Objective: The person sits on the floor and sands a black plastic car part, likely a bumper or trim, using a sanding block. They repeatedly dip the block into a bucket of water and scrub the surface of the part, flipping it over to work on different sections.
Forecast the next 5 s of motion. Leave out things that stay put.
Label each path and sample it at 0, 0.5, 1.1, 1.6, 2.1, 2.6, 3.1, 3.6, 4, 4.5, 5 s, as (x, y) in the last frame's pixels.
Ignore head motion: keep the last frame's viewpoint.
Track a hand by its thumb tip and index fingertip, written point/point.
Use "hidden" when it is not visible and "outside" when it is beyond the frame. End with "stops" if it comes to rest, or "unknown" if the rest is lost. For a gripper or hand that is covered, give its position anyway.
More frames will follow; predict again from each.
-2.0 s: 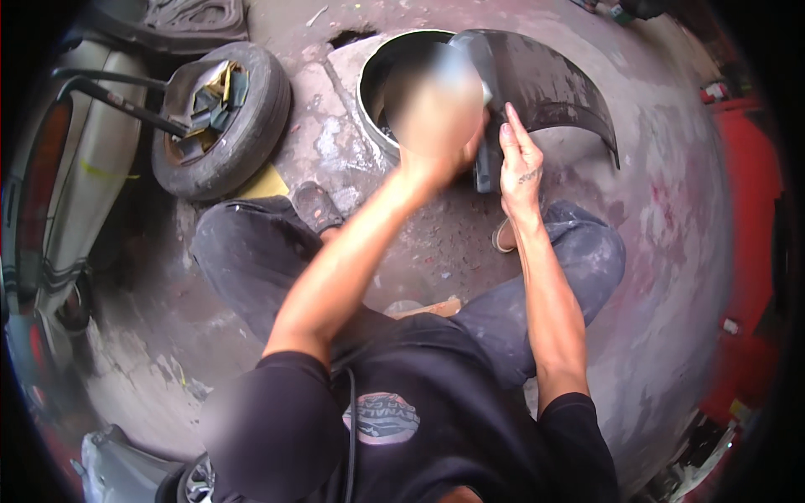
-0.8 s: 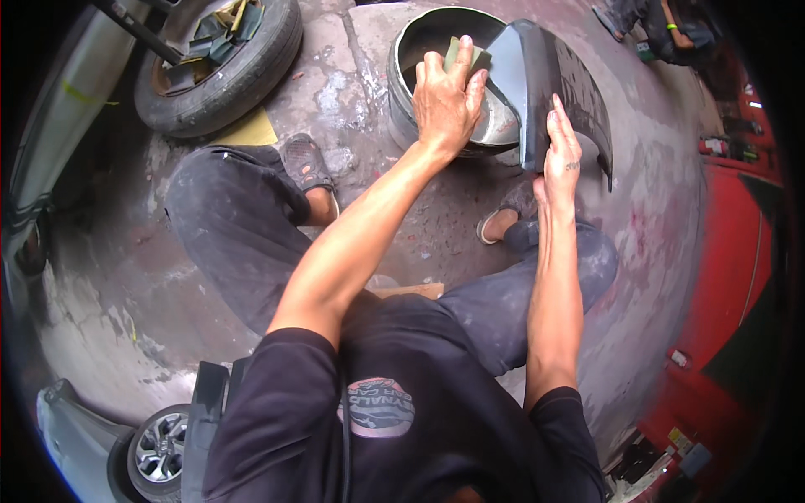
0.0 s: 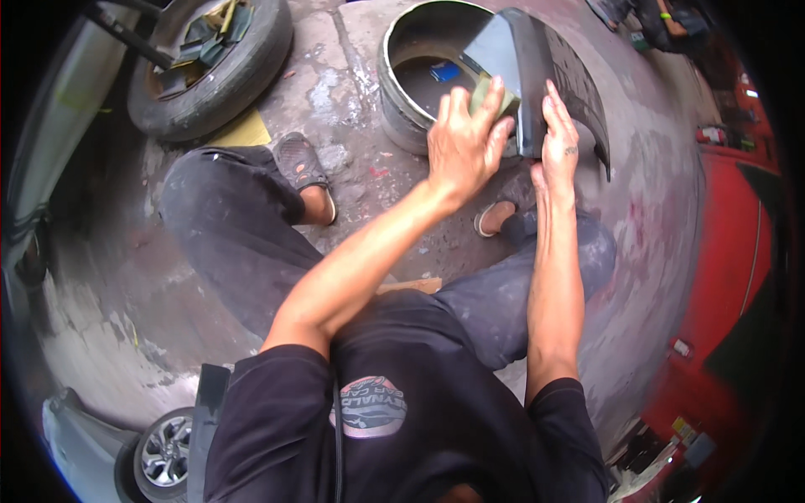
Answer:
black plastic car body panel: (548, 72) (546, 64) (558, 72) (568, 80) (561, 73) (570, 76) (563, 78) (563, 79) (559, 71) stops
sanding block wrapped in green sandpaper: (493, 98) (507, 117) (497, 4) (506, 53) (509, 89) (515, 21) (494, 7) (497, 28) (495, 31) (518, 83) (494, 20)
left hand: (499, 113)/(489, 68) (513, 136)/(513, 91) (505, 35)/(504, 5) (510, 73)/(513, 39) (513, 101)/(523, 66) (516, 47)/(524, 18) (501, 37)/(501, 8) (502, 55)/(499, 22) (503, 56)/(500, 24) (520, 97)/(523, 60) (507, 50)/(500, 19)
right hand: (548, 98)/(545, 80) (544, 91)/(543, 74) (529, 102)/(527, 84) (526, 101)/(524, 84) (529, 106)/(529, 89) (524, 102)/(529, 85) (522, 104)/(522, 86) (527, 104)/(528, 86) (529, 106)/(528, 91) (538, 110)/(536, 93) (539, 106)/(537, 88)

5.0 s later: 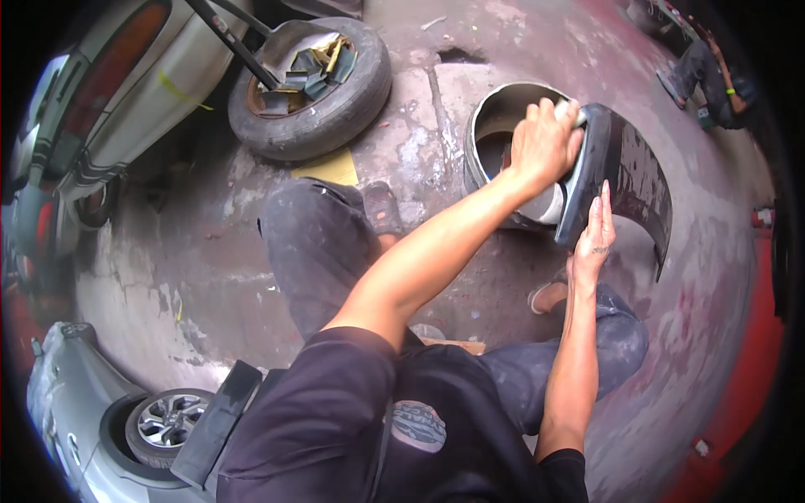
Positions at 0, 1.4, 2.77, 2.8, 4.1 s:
sanding block wrapped in green sandpaper: (570, 114) (576, 185) (581, 100) (582, 96) (556, 150)
left hand: (578, 146)/(576, 115) (580, 202)/(586, 166) (586, 121)/(590, 92) (587, 124)/(592, 95) (559, 171)/(562, 140)
right hand: (600, 201)/(602, 183) (594, 203)/(598, 187) (584, 195)/(588, 178) (584, 197)/(587, 181) (594, 201)/(598, 182)

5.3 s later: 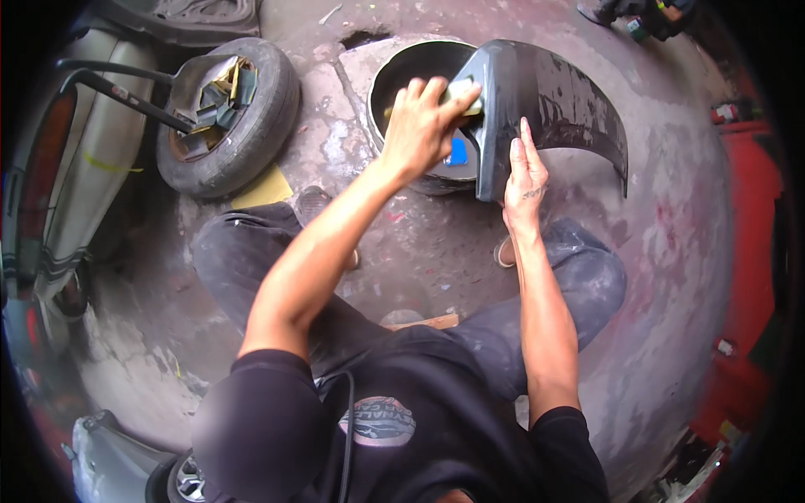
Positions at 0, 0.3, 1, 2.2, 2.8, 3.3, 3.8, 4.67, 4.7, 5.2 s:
sanding block wrapped in green sandpaper: (462, 99) (470, 85) (480, 27) (467, 119) (453, 95) (463, 127) (475, 101) (359, 122) (356, 125) (432, 150)
left hand: (457, 112)/(478, 82) (467, 97)/(486, 67) (490, 35)/(511, 18) (461, 130)/(481, 97) (459, 121)/(466, 86) (468, 141)/(482, 105) (473, 121)/(489, 86) (426, 145)/(477, 116) (425, 146)/(475, 118) (432, 155)/(466, 108)

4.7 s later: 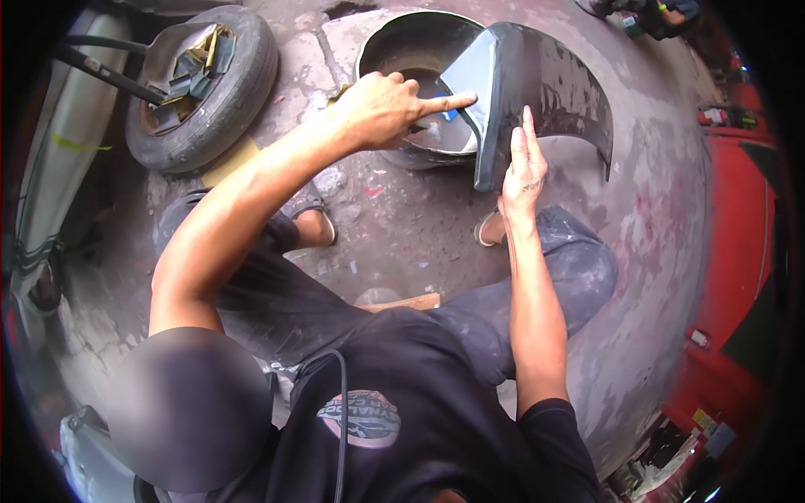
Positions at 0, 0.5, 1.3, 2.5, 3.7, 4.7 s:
black plastic car body panel: (528, 86) (525, 83) (523, 90) (540, 91) (572, 96) (532, 74)
sanding block wrapped in green sandpaper: (342, 94) (424, 124) hidden (438, 163) (536, 159) (552, 141)
left hand: (415, 120)/(472, 95) (422, 130)/(465, 84) (443, 162)/(490, 115) (453, 141)/(444, 114) (546, 173)/(511, 104) (480, 70)/(501, 80)
right hand: (518, 129)/(525, 108) (524, 126)/(524, 104) (540, 111)/(532, 90) (564, 113)/(561, 102) (531, 192)/(564, 148) (539, 158)/(571, 118)

